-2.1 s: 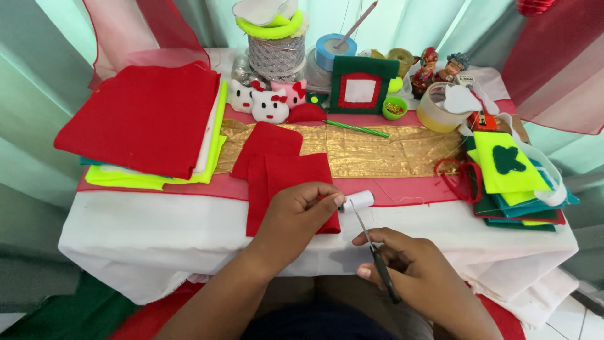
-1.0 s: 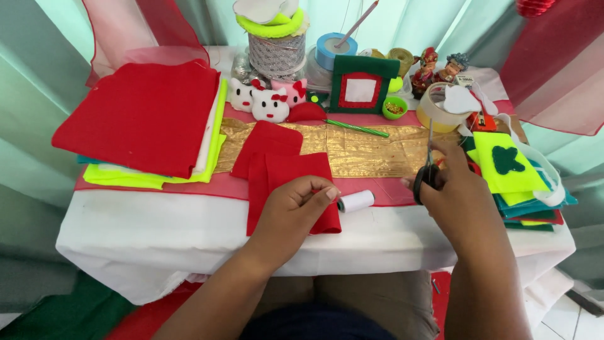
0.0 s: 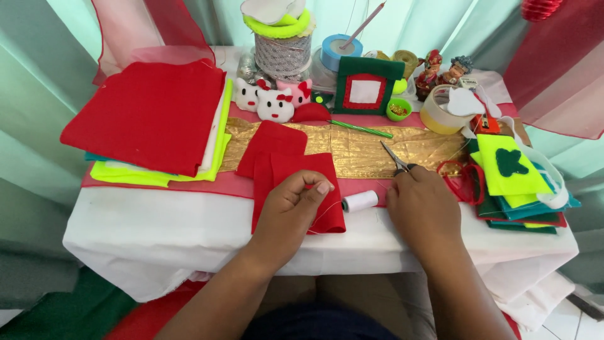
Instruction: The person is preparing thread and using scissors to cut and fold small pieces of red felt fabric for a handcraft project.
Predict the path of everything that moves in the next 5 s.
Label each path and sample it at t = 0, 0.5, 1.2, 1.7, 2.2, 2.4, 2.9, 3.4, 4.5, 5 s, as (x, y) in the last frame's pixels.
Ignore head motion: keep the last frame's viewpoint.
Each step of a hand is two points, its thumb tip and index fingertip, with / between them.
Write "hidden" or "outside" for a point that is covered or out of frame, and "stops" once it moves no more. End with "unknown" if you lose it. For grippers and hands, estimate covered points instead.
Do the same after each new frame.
white thread spool: (361, 201) (396, 177) (456, 100) stops
folded red felt piece: (297, 192) (297, 192) (297, 192) (297, 192) (297, 192) (297, 192) (297, 192) (297, 192) (315, 197) (335, 188)
sewing needle with white thread: (330, 191) (334, 191) hidden hidden (315, 199) (378, 290) (378, 313) hidden hidden (299, 241)
left hand: (325, 184)/(337, 188) (328, 186)/(337, 196) (332, 192)/(337, 202) (329, 188)/(339, 193) (309, 198)/(318, 203) (361, 280)/(370, 279) (376, 314)/(377, 316) (370, 333)/(372, 338) (300, 200)/(276, 157) (320, 191)/(291, 141)
right hand: (392, 189)/(397, 187) (404, 186)/(397, 164) (445, 160)/(443, 143) (388, 187)/(392, 181) (349, 250)/(341, 252) (380, 243)/(328, 239) (485, 170)/(470, 193) (484, 149)/(452, 173) (352, 188)/(359, 190) (371, 194)/(380, 189)

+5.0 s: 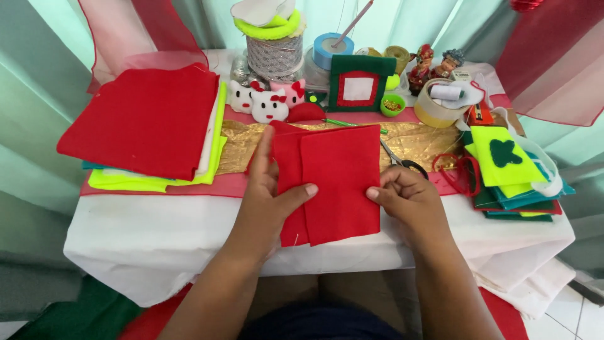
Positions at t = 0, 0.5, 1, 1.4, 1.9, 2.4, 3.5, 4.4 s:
folded red felt piece: (328, 185) (351, 204) (364, 183) (373, 173) (382, 169) (350, 225) (341, 233) (347, 228)
left hand: (314, 189)/(284, 141) (339, 187)/(347, 200) (350, 215)/(340, 179) (351, 232)/(345, 184) (340, 203)/(335, 203) (343, 203)/(340, 182) (340, 203)/(337, 188) (341, 200)/(343, 197)
right hand: (366, 190)/(374, 184) (386, 170)/(375, 166) (411, 159)/(399, 160) (424, 154)/(411, 152) (440, 156)/(424, 153) (391, 185)/(384, 190) (370, 194)/(377, 188) (393, 181)/(396, 186)

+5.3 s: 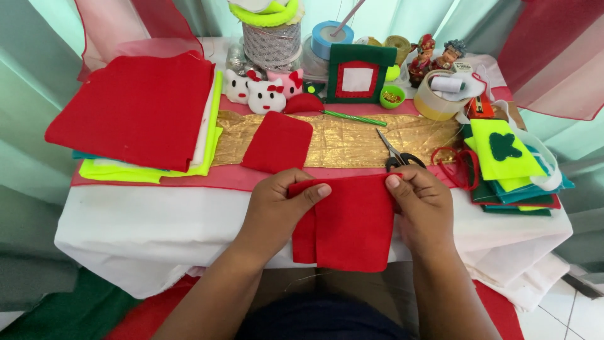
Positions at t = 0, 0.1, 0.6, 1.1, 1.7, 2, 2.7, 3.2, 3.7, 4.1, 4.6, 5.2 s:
folded red felt piece: (342, 222) (341, 222) (341, 220) (340, 222) (344, 218) (335, 224) (331, 234) stops
sewing needle with white thread: hidden hidden hidden hidden hidden hidden (367, 176) (372, 201) stops
left hand: (333, 184)/(328, 197) (333, 184)/(328, 195) (331, 187)/(327, 187) (327, 187)/(325, 184) (360, 175)/(357, 169) (364, 181)/(364, 169) (351, 186)/(353, 179) (351, 193)/(353, 185) stops
right hand: (394, 176)/(394, 180) (395, 175)/(393, 180) (373, 183)/(382, 177) (371, 182)/(382, 179) (370, 188)/(375, 189) (368, 179)/(366, 190) (377, 188)/(363, 172) (382, 212)/(383, 218) (380, 208)/(381, 217) stops

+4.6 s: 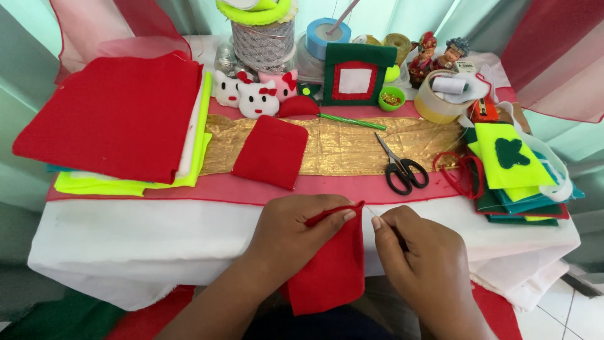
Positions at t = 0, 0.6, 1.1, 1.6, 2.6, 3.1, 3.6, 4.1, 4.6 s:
folded red felt piece: (327, 258) (328, 258) (328, 258) (329, 262) (319, 269) (316, 282) stops
sewing needle with white thread: (371, 212) (371, 213) (371, 214) (370, 218) (353, 207) (360, 236) (383, 196) (442, 157) (423, 189)
left hand: (348, 213)/(352, 203) (348, 213)/(352, 203) (350, 218)/(352, 206) (348, 225)/(359, 213) (343, 218)/(349, 208) (350, 236)/(358, 227) (352, 243)/(362, 232) (352, 243)/(362, 235) (355, 245)/(362, 238)
right hand: (380, 224)/(383, 235) (380, 224)/(383, 235) (379, 224)/(384, 238) (378, 226)/(382, 237) (374, 268)/(371, 245) (359, 239)/(374, 234) (387, 191)/(390, 198) (450, 161)/(453, 169) (590, 166)/(590, 163)

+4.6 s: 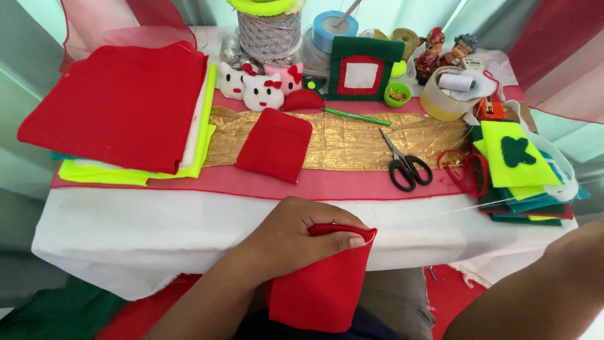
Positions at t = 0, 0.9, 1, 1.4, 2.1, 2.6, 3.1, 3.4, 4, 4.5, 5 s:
folded red felt piece: (320, 278) (323, 273) (322, 272) (327, 268) (351, 254) (336, 232) (330, 235) (328, 247) (334, 255) (335, 256) (332, 251)
sewing needle with white thread: (429, 185) (390, 246) (375, 241) (375, 230) (389, 232) (380, 170) (365, 184) (362, 183) (366, 192) (377, 201) (389, 187)
left hand: (359, 239)/(366, 233) (360, 236)/(371, 230) (359, 237)/(369, 231) (360, 233)/(368, 224) (371, 217)/(372, 217) (361, 192)/(361, 191) (359, 195)/(360, 188) (356, 199)/(360, 194) (363, 211)/(367, 204) (365, 217)/(369, 210) (360, 206)/(365, 197)
right hand: (599, 166)/(599, 162) (397, 249)/(393, 250) (383, 247)/(378, 246) (378, 231)/(376, 231) (389, 235)/(395, 234) (388, 177)/(382, 174) (375, 188)/(364, 181) (368, 193)/(360, 184) (370, 190)/(363, 188) (382, 192)/(377, 195) (394, 191)/(389, 187)

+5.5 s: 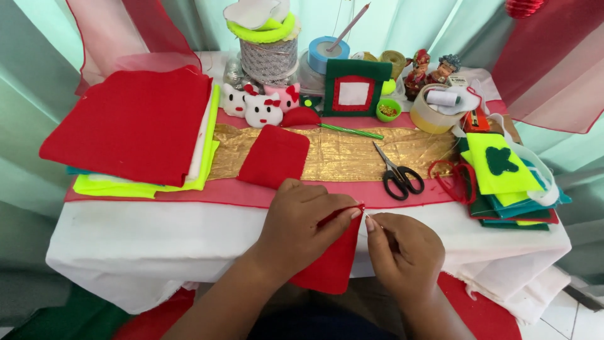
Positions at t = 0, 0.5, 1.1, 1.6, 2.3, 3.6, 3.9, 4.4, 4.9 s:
folded red felt piece: (327, 250) (328, 251) (327, 251) (327, 252) (327, 253) (323, 261) stops
left hand: (354, 211)/(354, 204) (353, 211)/(353, 205) (353, 212)/(353, 205) (354, 212)/(353, 208) (355, 215)/(352, 210) (353, 217)/(355, 216) stops
right hand: (374, 220)/(368, 219) (370, 221)/(367, 219) (371, 221)/(366, 220) (371, 220)/(367, 222) (370, 223)/(368, 225) (369, 244)/(370, 216) (362, 244)/(366, 221) (367, 247)/(365, 224) (373, 225)/(374, 207)

